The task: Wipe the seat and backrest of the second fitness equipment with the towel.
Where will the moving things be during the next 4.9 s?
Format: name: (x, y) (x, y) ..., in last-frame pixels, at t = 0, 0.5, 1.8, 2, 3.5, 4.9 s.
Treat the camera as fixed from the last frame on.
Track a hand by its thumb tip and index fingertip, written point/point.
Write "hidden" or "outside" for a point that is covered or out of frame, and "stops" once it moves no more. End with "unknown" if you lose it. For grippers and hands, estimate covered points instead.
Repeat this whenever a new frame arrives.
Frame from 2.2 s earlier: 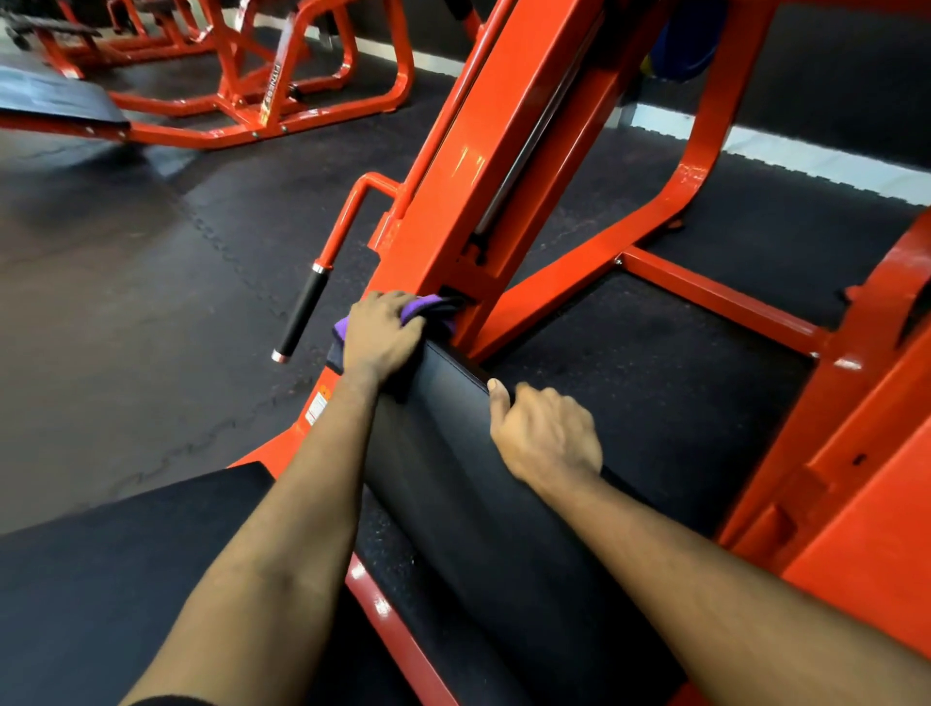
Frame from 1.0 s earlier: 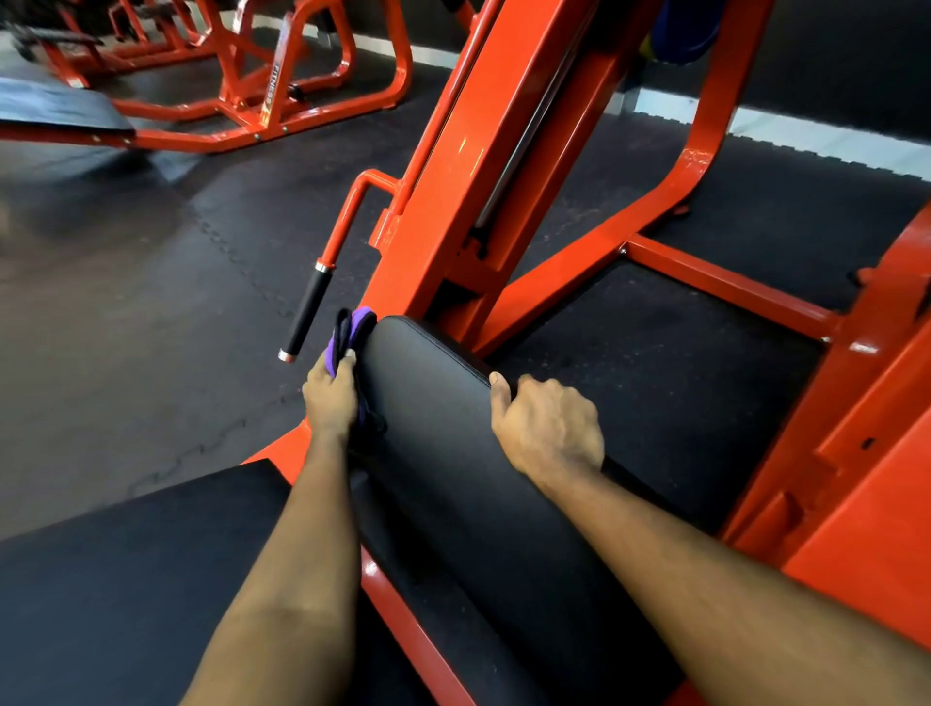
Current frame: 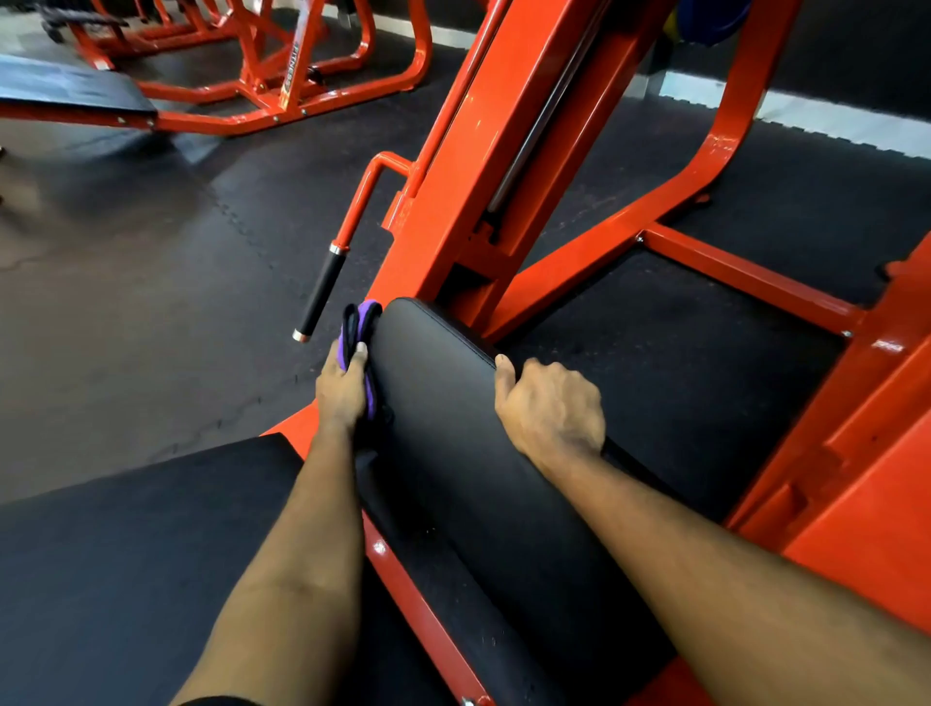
purple and black towel: (359, 342) (373, 460) (340, 390) (348, 413) (425, 518) (562, 434)
left hand: (361, 348)/(352, 335) (377, 454)/(362, 444) (346, 397)/(330, 399) (365, 425)/(348, 422) (442, 536)/(416, 526) (627, 476)/(639, 424)
right hand: (500, 358)/(531, 390) (499, 360)/(534, 394) (500, 360)/(535, 394) (501, 359)/(536, 394) (803, 539)/(802, 487) (803, 544)/(819, 480)

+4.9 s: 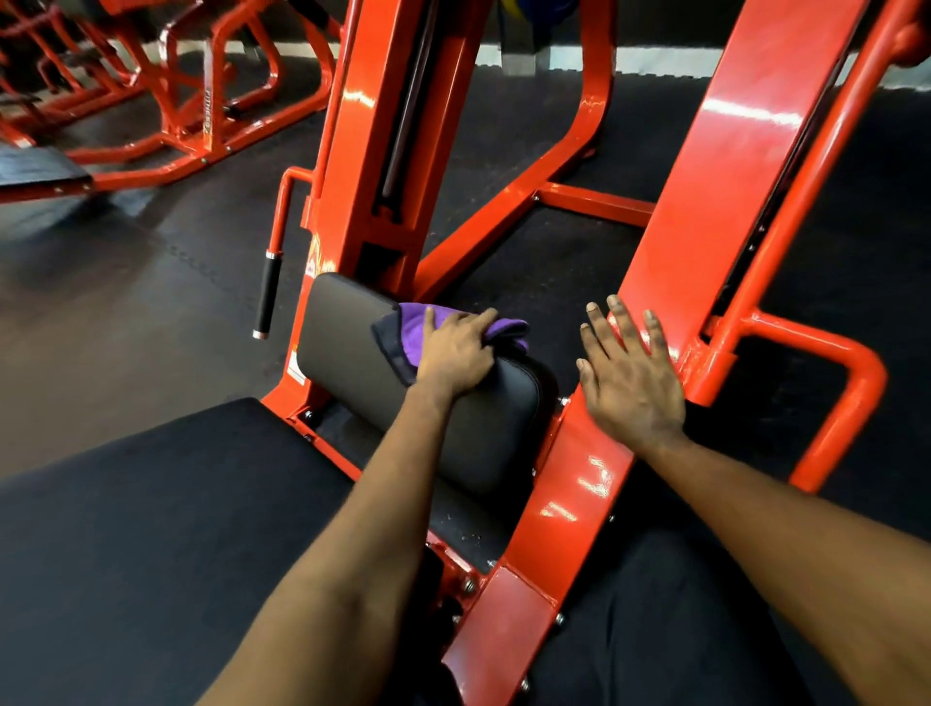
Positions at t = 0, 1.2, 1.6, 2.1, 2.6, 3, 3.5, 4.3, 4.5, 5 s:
purple and black towel: (436, 332) (513, 374) (577, 332) (519, 358) (507, 534) (534, 387) (535, 433) (548, 446) (539, 392) (495, 571)
left hand: (484, 349)/(490, 315) (514, 302)/(529, 321) (420, 331)/(432, 315) (432, 391)/(432, 330) (431, 390)/(433, 329) (430, 394)/(433, 332) (431, 393)/(433, 332) (412, 416)/(411, 363) (389, 437)/(394, 385) (347, 450)/(360, 432)
right hand: (588, 358)/(597, 318) (559, 314)/(523, 316) (599, 267)/(604, 234) (492, 332)/(509, 338) (515, 500)/(514, 527) (507, 390)/(541, 360) (529, 415)/(550, 407) (537, 438)/(565, 422) (511, 412)/(548, 375) (518, 515)/(522, 516)

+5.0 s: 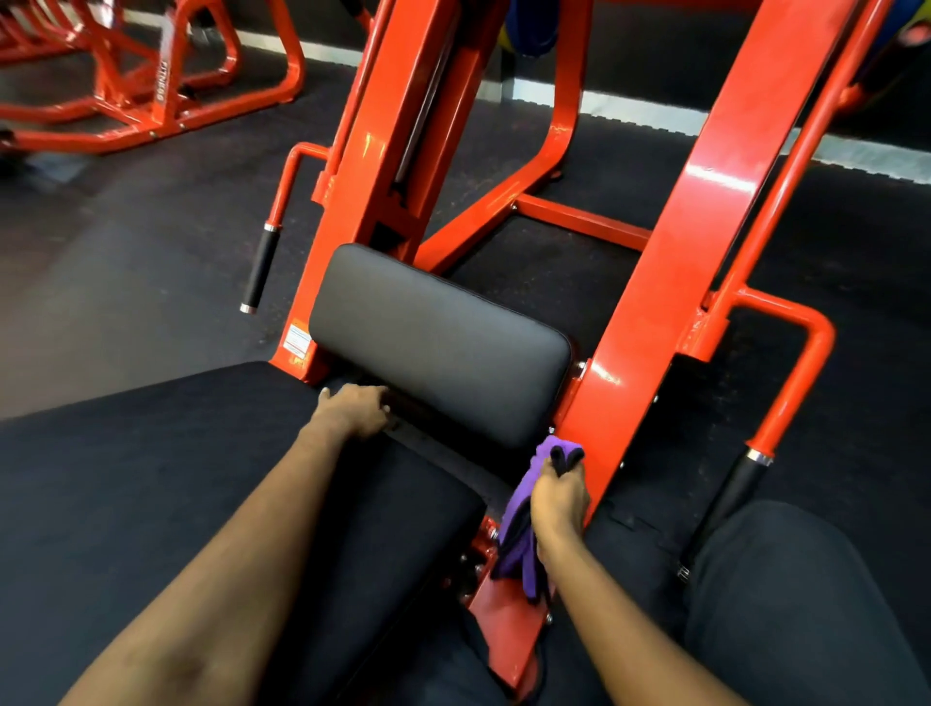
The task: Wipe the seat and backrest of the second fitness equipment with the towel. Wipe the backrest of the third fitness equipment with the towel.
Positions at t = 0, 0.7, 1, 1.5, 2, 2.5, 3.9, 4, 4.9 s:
purple and black towel: (529, 509) (446, 436) (444, 419) (465, 400) (467, 382) (478, 230) hidden hidden hidden
left hand: (382, 406)/(389, 393) (317, 417)/(339, 410) (327, 420)/(345, 405) (376, 373)/(395, 301) (397, 348)/(367, 328) (378, 149)/(349, 93) unknown
right hand: (551, 458)/(550, 462) (473, 430)/(473, 439) (463, 410)/(463, 405) (465, 363)/(453, 329) (491, 335)/(521, 323) (507, 173)/(538, 179) unknown

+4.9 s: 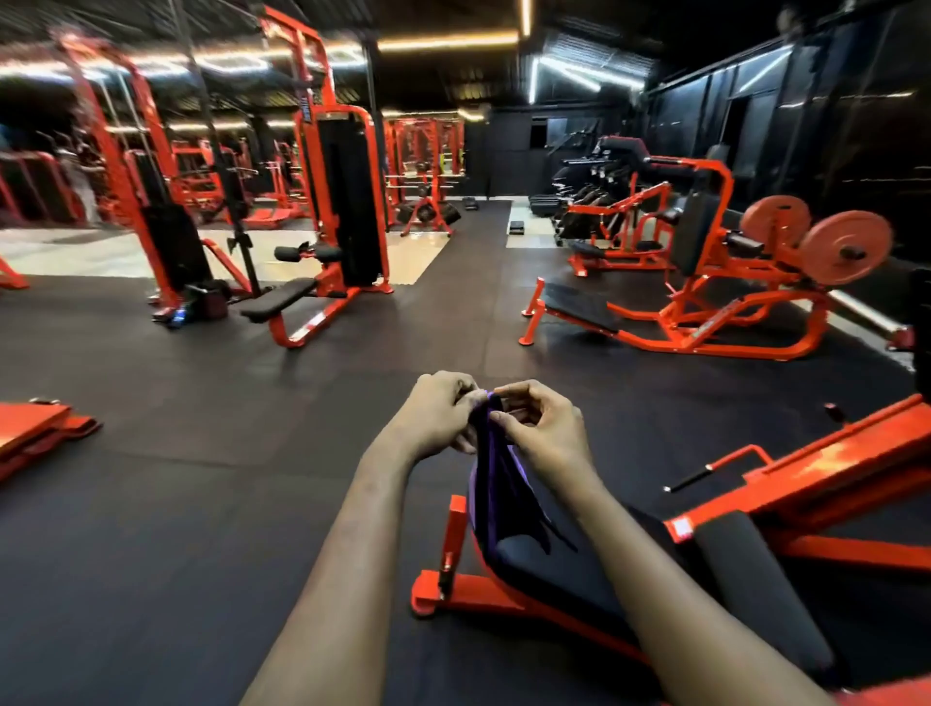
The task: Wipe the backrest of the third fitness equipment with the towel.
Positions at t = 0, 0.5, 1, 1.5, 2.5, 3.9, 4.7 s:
purple and black towel: (499, 473) (356, 384) (363, 299) (398, 259) (545, 231) (661, 235) (654, 236)
left hand: (465, 392)/(466, 411) (320, 368)/(330, 356) (341, 277)/(338, 277) (386, 240)/(385, 240) (540, 216)/(539, 216) (660, 221)/(661, 224) (655, 221)/(655, 223)
right hand: (483, 418)/(487, 400) (379, 343)/(371, 329) (394, 289)/(386, 281) (419, 249)/(418, 248) (562, 222)/(559, 219) (676, 230)/(674, 227) (661, 228)/(662, 227)

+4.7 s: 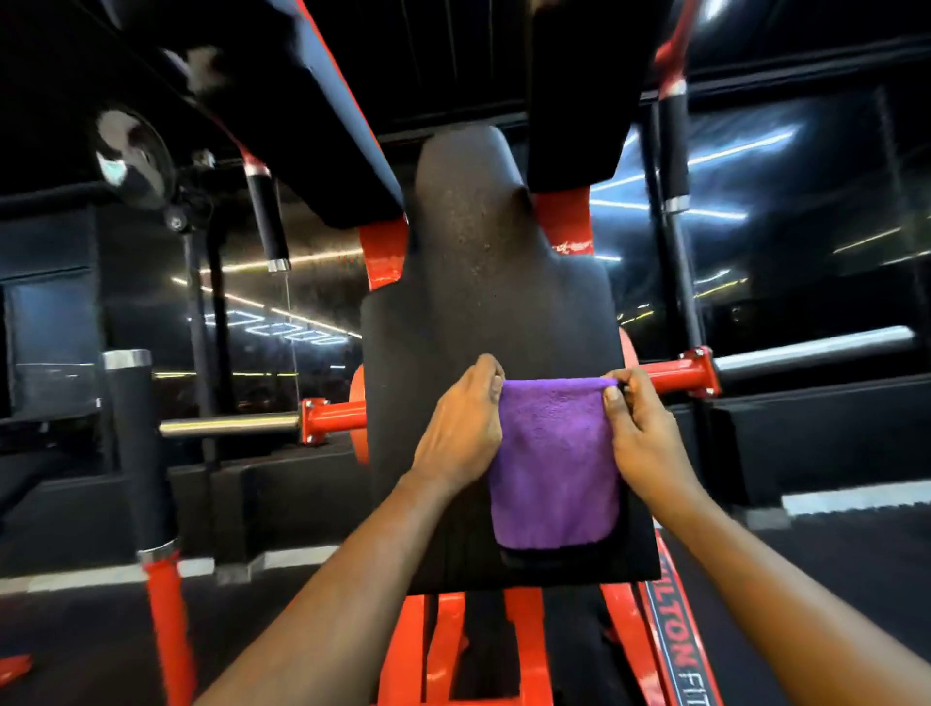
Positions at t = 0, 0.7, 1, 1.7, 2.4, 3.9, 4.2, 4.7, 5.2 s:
purple and black towel: (554, 466) (423, 409) (473, 296) (421, 238) (434, 243) (510, 217) (474, 206) (453, 170) (442, 203)
left hand: (496, 378)/(500, 391) (408, 300)/(407, 309) (383, 282)/(387, 274) (383, 289)/(389, 280) stops
right hand: (612, 388)/(600, 389) (459, 357)/(457, 350) (488, 231)/(501, 232) (410, 265)/(402, 236) (438, 259)/(411, 233) (496, 228)/(478, 193) (474, 220)/(453, 190) (449, 194)/(433, 165) (420, 241)/(418, 200)

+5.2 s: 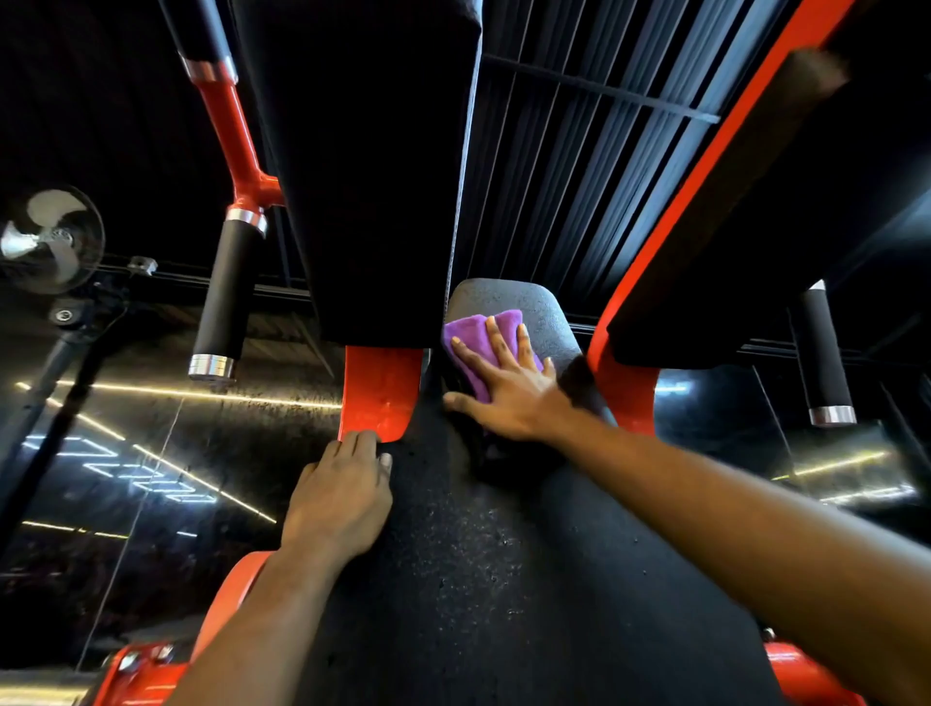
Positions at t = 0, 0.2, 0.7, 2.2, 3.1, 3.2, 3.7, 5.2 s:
purple and black towel: (492, 349) (493, 345) (482, 300) (517, 276) (564, 372) (571, 393) (536, 289) (486, 296)
right hand: (449, 393)/(455, 339) (453, 364)/(457, 323) (457, 316)/(447, 291) (507, 285)/(496, 265) (552, 411)/(548, 366) (555, 424)/(554, 375) (533, 328)/(518, 291) (475, 326)/(460, 282)

